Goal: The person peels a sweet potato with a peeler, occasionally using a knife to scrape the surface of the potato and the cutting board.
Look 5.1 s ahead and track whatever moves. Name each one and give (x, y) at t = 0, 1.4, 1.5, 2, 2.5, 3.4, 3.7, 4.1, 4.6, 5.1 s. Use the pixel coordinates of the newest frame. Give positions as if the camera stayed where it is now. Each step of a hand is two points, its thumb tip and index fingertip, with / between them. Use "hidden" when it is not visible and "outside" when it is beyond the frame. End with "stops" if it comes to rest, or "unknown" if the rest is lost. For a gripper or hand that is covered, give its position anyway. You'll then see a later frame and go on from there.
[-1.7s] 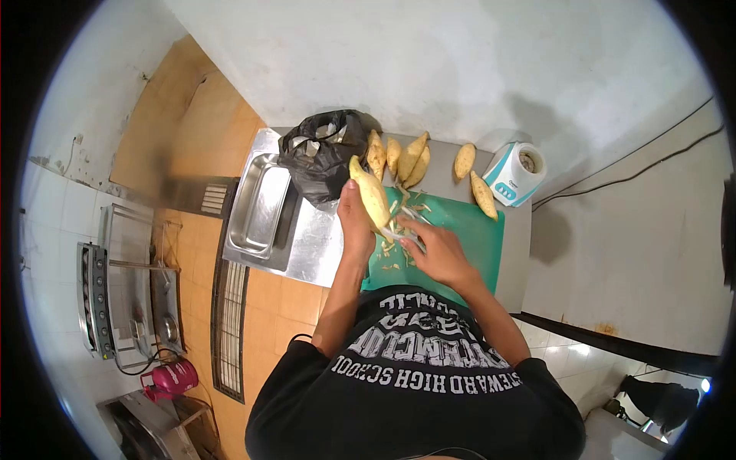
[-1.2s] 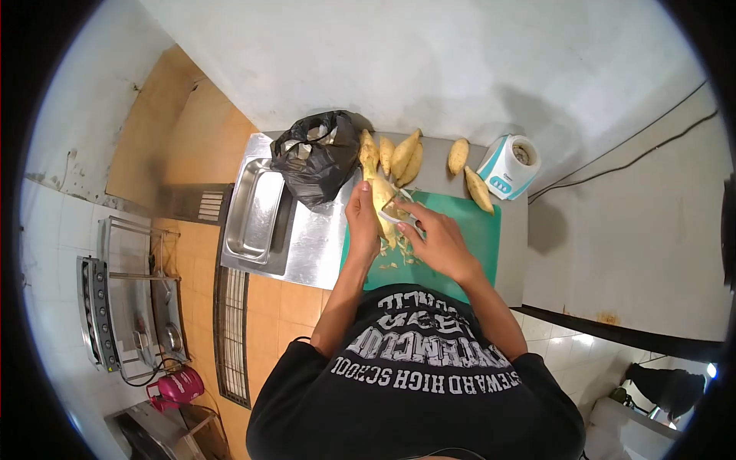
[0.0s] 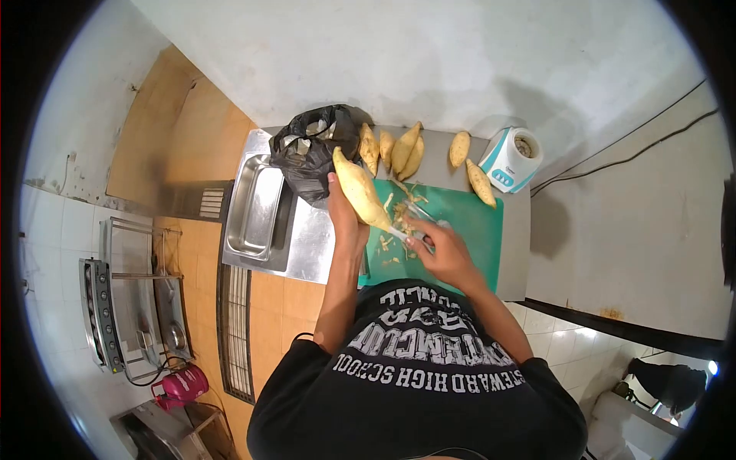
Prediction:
large yellow sweet potato: (361, 193) (385, 218) (389, 220) (402, 216) (415, 235) (415, 249) (414, 246) (424, 244) (441, 250) (402, 225)
white Y-shaped peeler: (409, 232) (463, 242) (461, 238) (443, 224) (428, 203) (428, 208) (431, 206) (436, 214) (440, 214) (441, 216)
left hand: (329, 173)/(355, 166) (369, 184)/(384, 188) (379, 188)/(393, 193) (417, 212)/(417, 190) (431, 238)/(434, 219) (431, 259)/(431, 235) (432, 253)/(432, 228) (441, 244)/(436, 218) (459, 252)/(452, 223) (389, 200)/(407, 198)
right hand: (411, 240)/(408, 219) (470, 242)/(456, 251) (470, 236)/(451, 240) (456, 218)/(436, 202) (430, 219)/(446, 190) (435, 211)/(436, 206) (447, 206)/(456, 206) (435, 252)/(440, 202) (437, 255)/(450, 206) (444, 228)/(441, 210)

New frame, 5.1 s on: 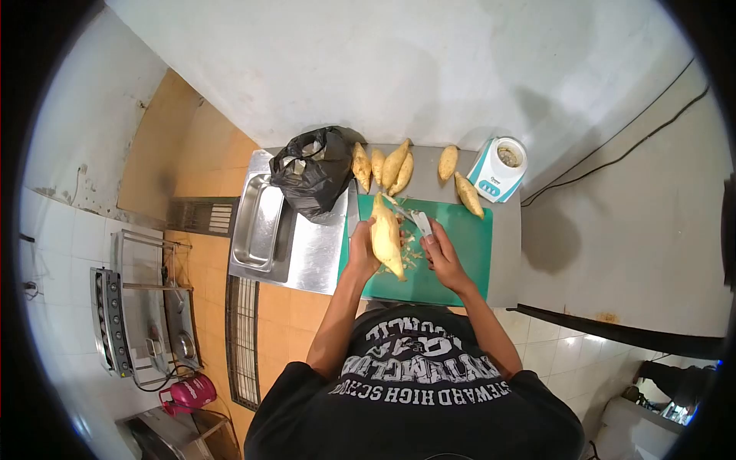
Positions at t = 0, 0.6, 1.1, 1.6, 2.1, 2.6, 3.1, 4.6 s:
large yellow sweet potato: (386, 237) (381, 229) (384, 230) (378, 230) (372, 219) (363, 217) (382, 227) (361, 220)
white Y-shaped peeler: (423, 228) (414, 228) (410, 230) (403, 227) (397, 254) (396, 254) (393, 245) (392, 264)
left hand: (373, 215)/(392, 212) (366, 208)/(388, 206) (370, 208)/(392, 207) (363, 210)/(384, 209) (356, 204)/(370, 205) (348, 204)/(359, 205) (372, 211)/(382, 213) (336, 208)/(362, 200)
right hand: (425, 239)/(424, 222) (415, 235)/(417, 212) (416, 238)/(418, 206) (405, 236)/(406, 213) (399, 260)/(397, 241) (399, 260)/(398, 243) (397, 255)/(396, 238) (393, 271)/(391, 253)

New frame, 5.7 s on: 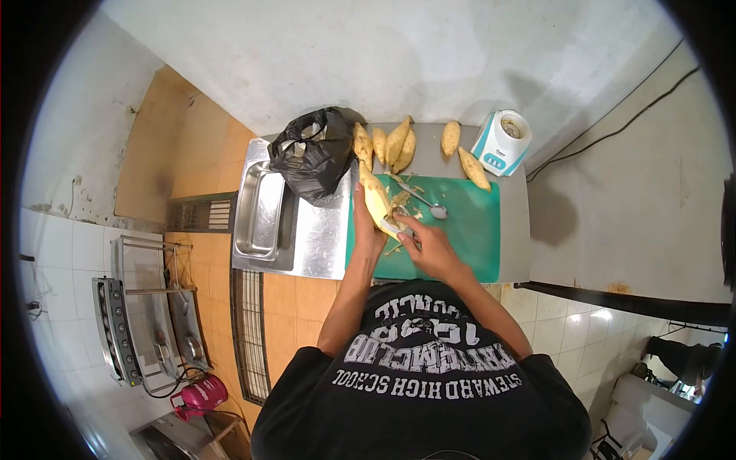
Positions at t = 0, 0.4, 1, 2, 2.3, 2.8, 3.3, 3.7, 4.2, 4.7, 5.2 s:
large yellow sweet potato: (377, 200) (361, 198) (375, 201) (384, 207) (372, 200) (381, 209) (371, 198) (365, 202) (366, 199) (375, 205) (360, 198)
white Y-shaped peeler: (399, 227) (406, 239) (400, 221) (397, 217) (399, 236) (403, 216) (400, 236) (408, 228) (397, 237) (400, 214) (401, 241)
left hand: (357, 183)/(378, 179) (333, 181)/(356, 177) (348, 188)/(372, 180) (358, 190)/(382, 184) (349, 188)/(373, 186) (354, 191)/(380, 183) (347, 188)/(375, 184) (335, 190)/(363, 178) (339, 188)/(367, 182) (348, 189)/(375, 182) (333, 184)/(358, 177)
right hand: (400, 233)/(397, 214) (411, 246)/(408, 230) (398, 229)/(395, 209) (401, 225)/(397, 201) (403, 243)/(398, 223) (405, 222)/(402, 200) (403, 241)/(398, 224) (409, 233)/(404, 213) (399, 242)/(394, 224) (403, 221)/(399, 200) (405, 245)/(399, 227)

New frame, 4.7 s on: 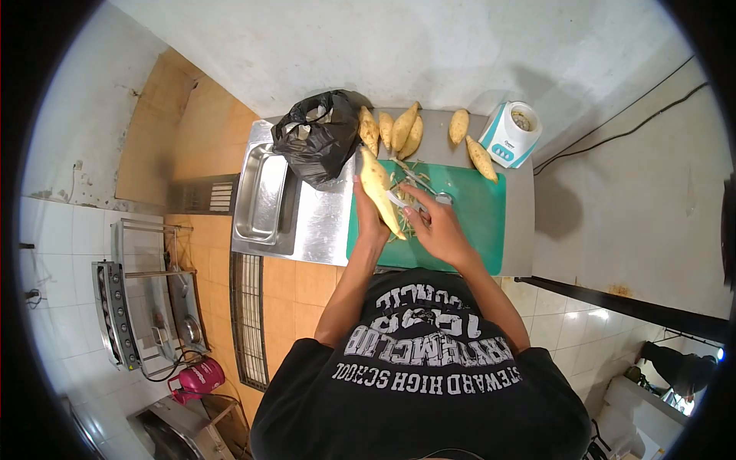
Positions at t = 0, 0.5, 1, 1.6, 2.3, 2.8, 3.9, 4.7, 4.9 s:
large yellow sweet potato: (379, 191) (364, 184) (349, 182) (353, 179) (347, 182) (352, 185) (348, 188) (342, 189) (339, 189)
white Y-shaped peeler: (405, 201) (405, 229) (407, 242) (401, 230) (409, 219) (421, 215) (413, 219) (421, 215) (423, 208)
left hand: (353, 174)/(380, 167) (337, 168)/(362, 161) (317, 171)/(340, 162) (354, 168)/(351, 162) (362, 169)/(336, 160) (373, 177)/(349, 159) (361, 180)/(342, 160) (342, 177)/(327, 159) (334, 177)/(326, 161)
right hand: (408, 209)/(405, 187) (408, 234)/(404, 215) (411, 247)/(405, 230) (404, 234)/(397, 219) (415, 230)/(408, 208) (425, 225)/(416, 206) (418, 230)/(403, 213) (428, 225)/(412, 207) (432, 221)/(419, 199)

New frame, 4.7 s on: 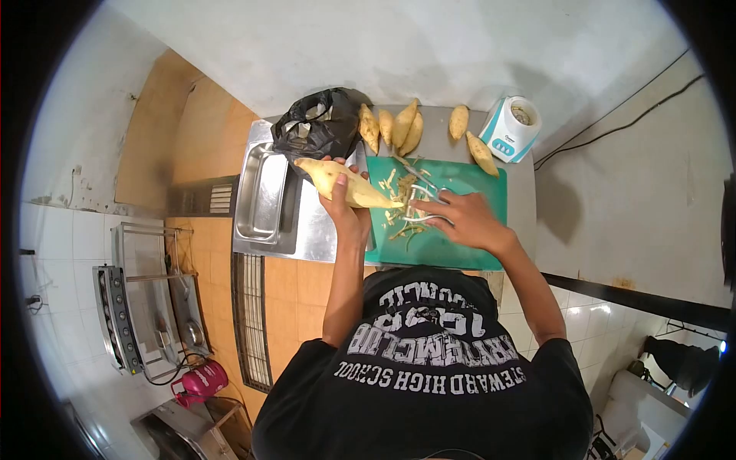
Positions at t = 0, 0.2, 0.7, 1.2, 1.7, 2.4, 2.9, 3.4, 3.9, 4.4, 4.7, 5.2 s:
large yellow sweet potato: (344, 185) (341, 185) (350, 187) (346, 188) (344, 189) (342, 187) (338, 193) (343, 192) (348, 192) (343, 189) (328, 193) (354, 195)
white Y-shaped peeler: (424, 209) (426, 203) (415, 224) (413, 212) (403, 214) (407, 212) (403, 215) (398, 207) (392, 207) (385, 204) (439, 208) (454, 215)
left hand: (344, 173)/(328, 155) (336, 173)/(327, 157) (326, 181)/(332, 158) (318, 177)/(324, 164) (315, 180)/(324, 166) (305, 174)/(322, 164) (295, 187)/(321, 173) (304, 182)/(331, 172) (310, 177)/(337, 171) (302, 176)/(329, 168) (287, 181)/(311, 175) (319, 171)/(343, 170)
right hand: (431, 220)/(414, 201) (436, 215)/(421, 193) (421, 229)/(408, 210) (419, 224)/(408, 203) (410, 225)/(396, 204) (410, 222)/(402, 202) (409, 224)/(400, 202) (404, 221)/(394, 196) (400, 221)/(386, 199) (390, 221)/(379, 197) (440, 213)/(444, 190) (457, 225)/(454, 230)

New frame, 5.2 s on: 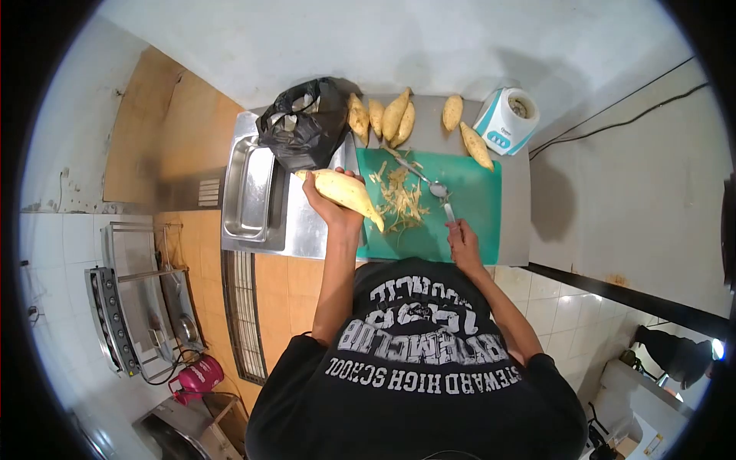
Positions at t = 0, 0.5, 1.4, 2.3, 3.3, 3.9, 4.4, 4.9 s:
large yellow sweet potato: (344, 193) (367, 198) (389, 218) (381, 197) (387, 186) (400, 190) (385, 185) (383, 185)
white Y-shaped peeler: (447, 210) (445, 221) (441, 220) (439, 207) (430, 166) (443, 143) (422, 179) (411, 190)
left hand: (306, 169)/(332, 167) (337, 164)/(362, 169) (399, 209)/(423, 192) (396, 169)/(389, 166) (385, 188)/(390, 163) (349, 178)/(394, 163) (358, 166)/(376, 155) (358, 166)/(376, 156)
right hand: (451, 221)/(447, 225) (460, 214)/(437, 203) (454, 214)/(427, 206) (451, 199)/(429, 183) (433, 175)/(428, 146) (442, 151)/(448, 124) (426, 186)/(420, 164) (419, 198)/(413, 167)

